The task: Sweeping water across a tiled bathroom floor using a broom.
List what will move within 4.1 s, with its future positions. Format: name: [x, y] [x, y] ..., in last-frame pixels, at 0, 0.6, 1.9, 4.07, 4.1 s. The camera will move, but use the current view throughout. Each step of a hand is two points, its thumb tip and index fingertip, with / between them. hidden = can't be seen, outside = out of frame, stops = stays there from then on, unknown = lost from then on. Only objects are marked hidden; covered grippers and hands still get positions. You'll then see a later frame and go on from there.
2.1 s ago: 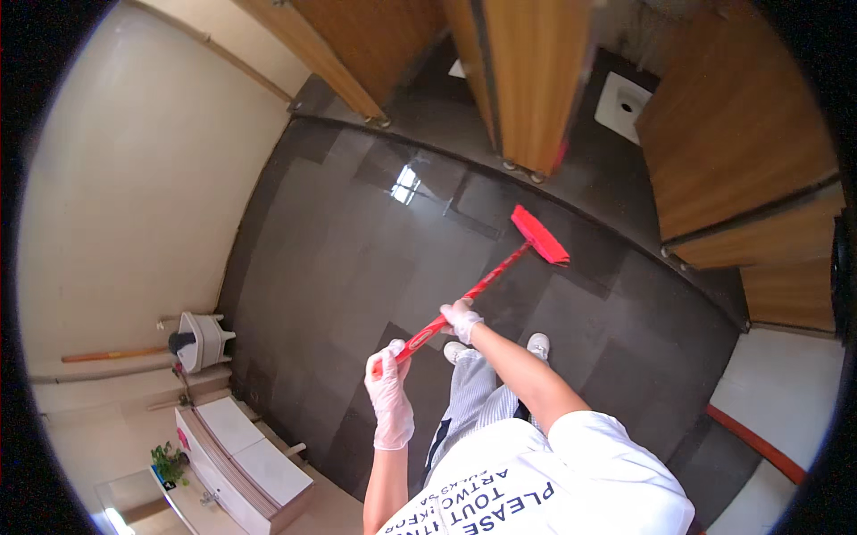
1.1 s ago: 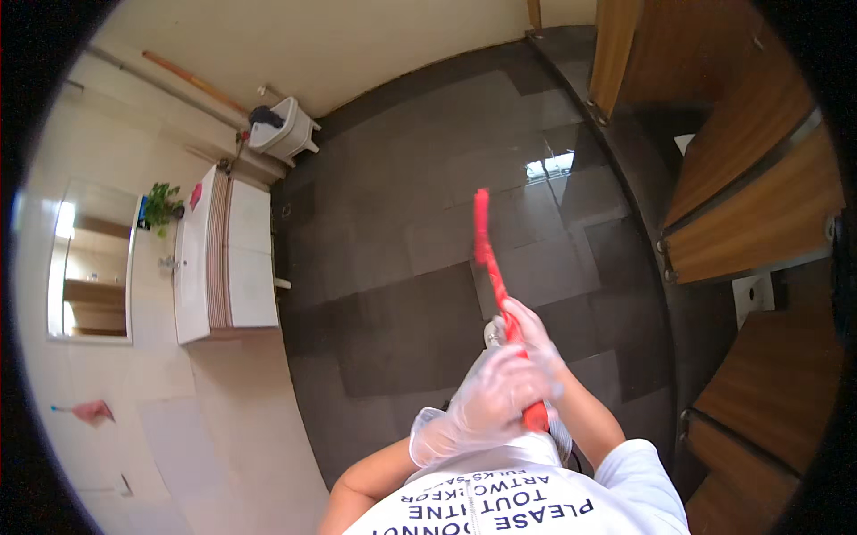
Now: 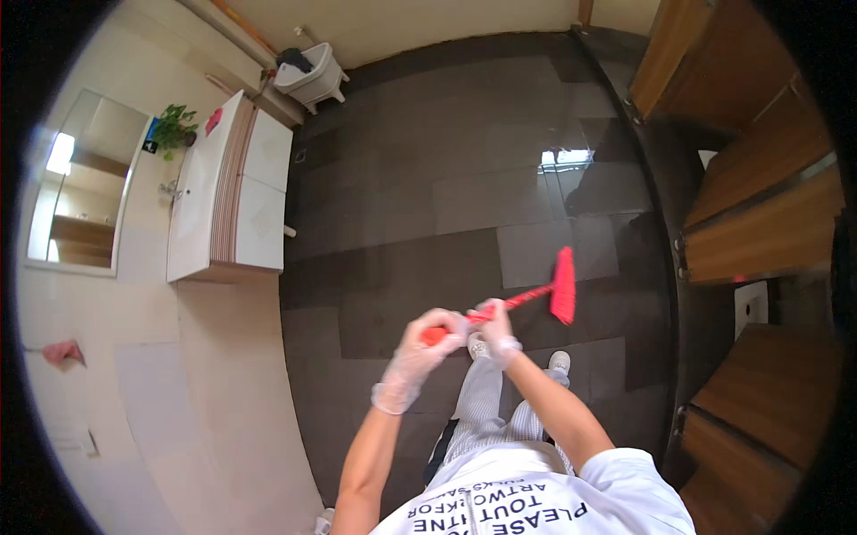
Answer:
red broom: [522, 298] [453, 251] [578, 506] [559, 499] [563, 496]
left hand: [463, 340]/[456, 340] [528, 321]/[534, 315] [392, 507]/[388, 499] [406, 516]/[406, 517] [412, 512]/[411, 512]
right hand: [470, 315]/[485, 306] [488, 261]/[490, 260] outside outside outside

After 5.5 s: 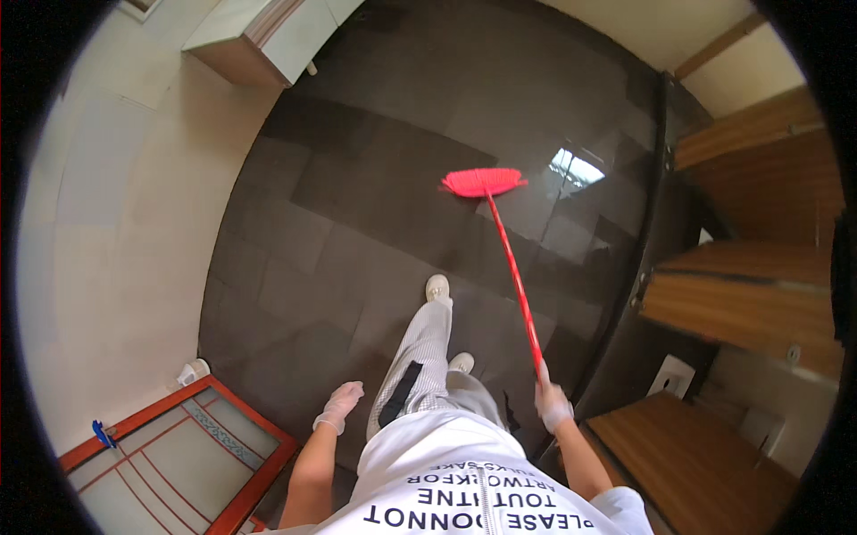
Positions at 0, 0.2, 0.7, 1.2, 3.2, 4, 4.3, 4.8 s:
red broom: [512, 261] [499, 171] [527, 248] [484, 47] outside outside outside [474, 106]
left hand: [361, 389]/[359, 391] [346, 371]/[344, 366] [364, 311]/[364, 308] [428, 292]/[426, 297] [496, 124]/[488, 128] [550, 96]/[547, 108] [568, 127]/[561, 136] [633, 176]/[632, 179]
right hand: [542, 386]/[549, 363] [535, 267]/[541, 247] [577, 378]/[578, 354] [532, 88]/[529, 83] outside outside outside [522, 48]/[521, 50]

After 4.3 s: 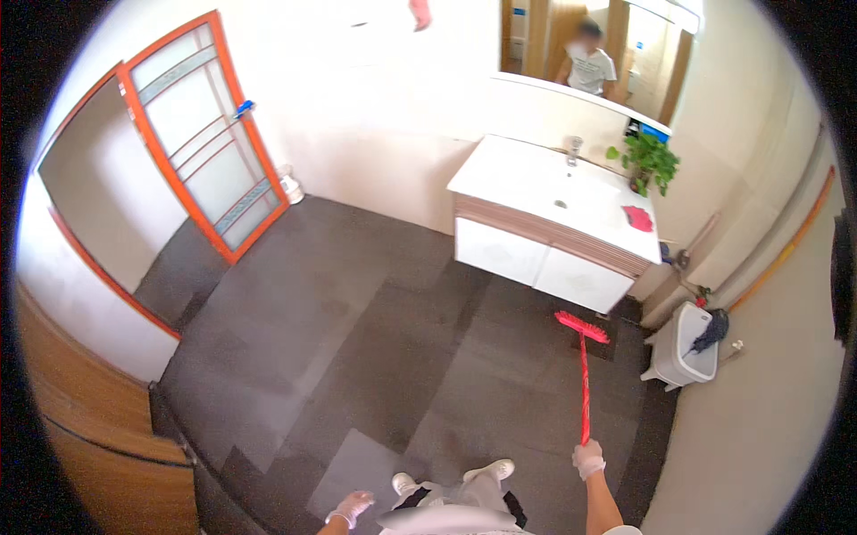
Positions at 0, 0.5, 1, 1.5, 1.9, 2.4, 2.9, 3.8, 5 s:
red broom: [585, 377] [345, 398] [236, 385] [392, 335] [359, 302] [198, 323] [162, 316] [403, 362] [369, 448]
left hand: [371, 501]/[370, 495] outside [318, 525]/[321, 528] [261, 455]/[267, 459] [250, 439]/[258, 444] [221, 437]/[224, 439] [191, 419]/[196, 423] [210, 366]/[217, 366] [280, 311]/[283, 311]
right hand: [577, 445]/[578, 446] [418, 458]/[421, 458] [283, 393]/[288, 391] [452, 390]/[467, 393] [349, 329]/[358, 329] [226, 311]/[234, 311] [179, 316]/[187, 318] [370, 435]/[376, 459] [289, 452]/[284, 457]

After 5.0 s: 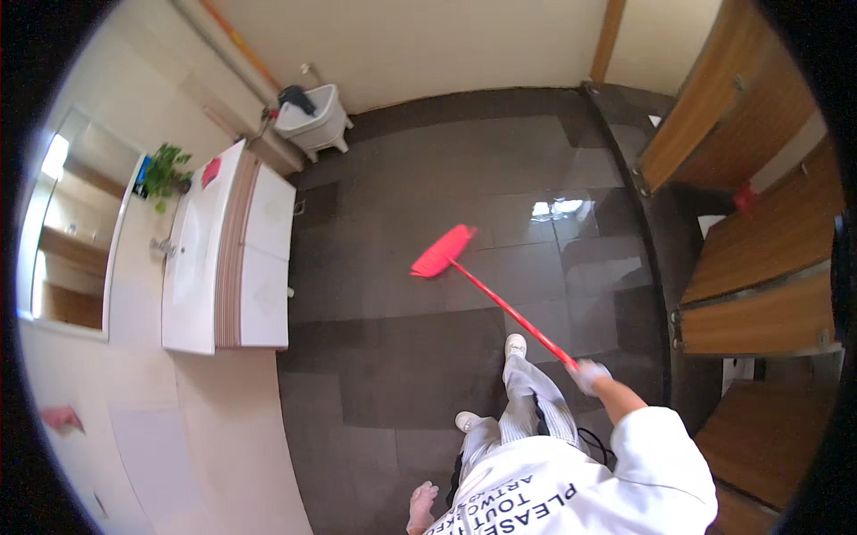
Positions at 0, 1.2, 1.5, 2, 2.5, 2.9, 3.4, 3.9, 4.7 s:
red broom: [502, 304] [626, 308] [584, 196] [604, 236] [671, 314] [659, 236] [588, 145] [663, 187] [541, 83]
left hand: [434, 488]/[433, 487] [449, 327]/[446, 338] [441, 280]/[437, 286] [467, 237]/[464, 242] [537, 247]/[530, 253] [560, 273]/[552, 282] [563, 278]/[560, 285] [551, 182]/[551, 190] [597, 219]/[595, 227]
right hand: [568, 366]/[580, 371] [641, 408]/[640, 426] [628, 260]/[633, 273] [650, 333]/[650, 354] [690, 410]/[689, 426] [706, 307]/[710, 316] [651, 183]/[656, 193] [729, 238]/[735, 251] [609, 75]/[609, 74]

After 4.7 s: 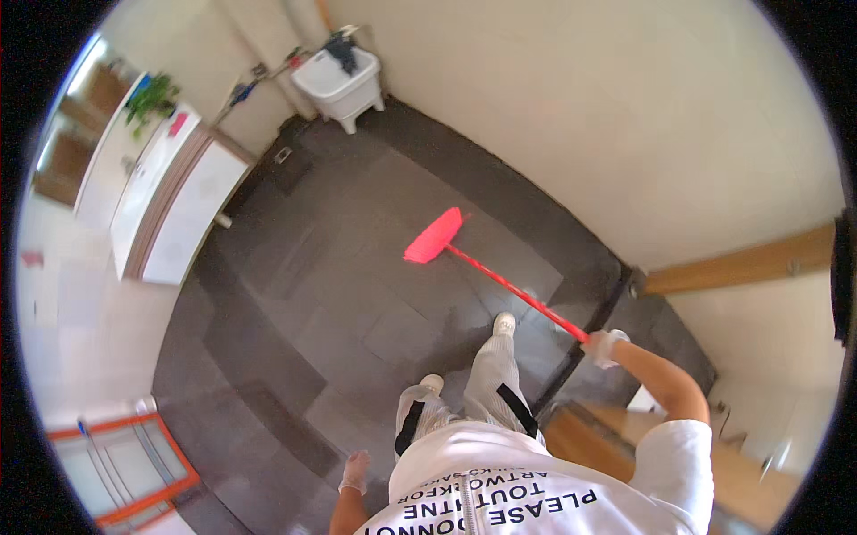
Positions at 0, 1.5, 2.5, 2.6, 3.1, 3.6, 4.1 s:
red broom: [505, 282] [386, 147] [346, 112] [361, 112] [321, 104] [376, 127] [396, 144]
left hand: [366, 451]/[366, 448] [407, 334]/[406, 325] [455, 240]/[460, 247] [459, 228]/[466, 236] [474, 221]/[478, 226] [510, 260]/[505, 259] [501, 274]/[502, 278]
right hand: [591, 362]/[599, 357] [475, 153]/[492, 158] [423, 100]/[438, 105] [442, 96]/[460, 102] [381, 93]/[393, 92] [471, 84]/[485, 85] [480, 112]/[497, 117]

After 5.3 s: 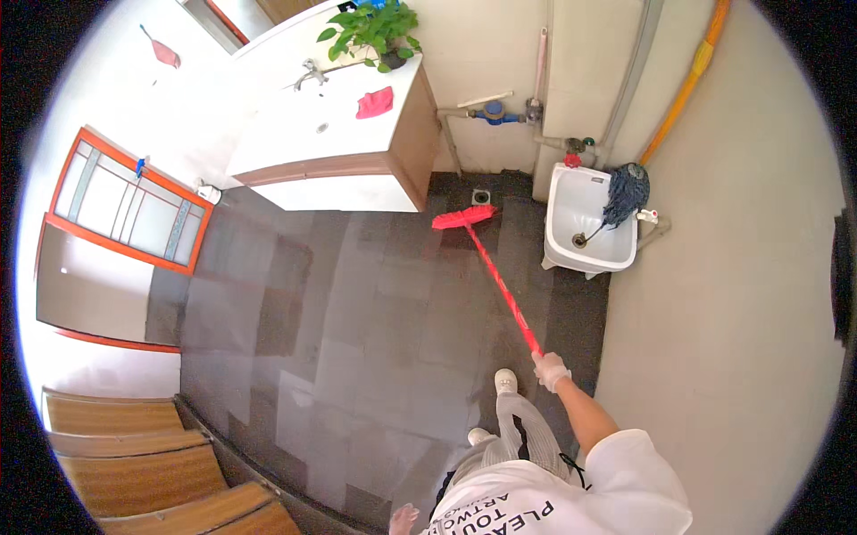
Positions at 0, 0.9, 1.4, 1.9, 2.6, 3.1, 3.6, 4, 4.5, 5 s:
red broom: [497, 277] [466, 275] [464, 342] [472, 277] [465, 295] [386, 339] [253, 425] [234, 420] [329, 300] [252, 289]
left hand: [404, 505]/[406, 501] [355, 472]/[355, 468] [311, 398]/[315, 397] [320, 427]/[323, 420] [345, 467]/[345, 458] [394, 507]/[397, 504] [357, 521]/[351, 509] [357, 516]/[359, 511] [252, 450]/[259, 449] [263, 445]/[267, 443]
right hand: [536, 361]/[539, 376] [497, 360]/[499, 376] [465, 452]/[462, 464] [499, 370]/[499, 389] [491, 375]/[492, 389] [454, 407]/[456, 411] [281, 408]/[296, 402] [252, 403]/[264, 399] [360, 341]/[382, 339] [265, 315]/[268, 328]

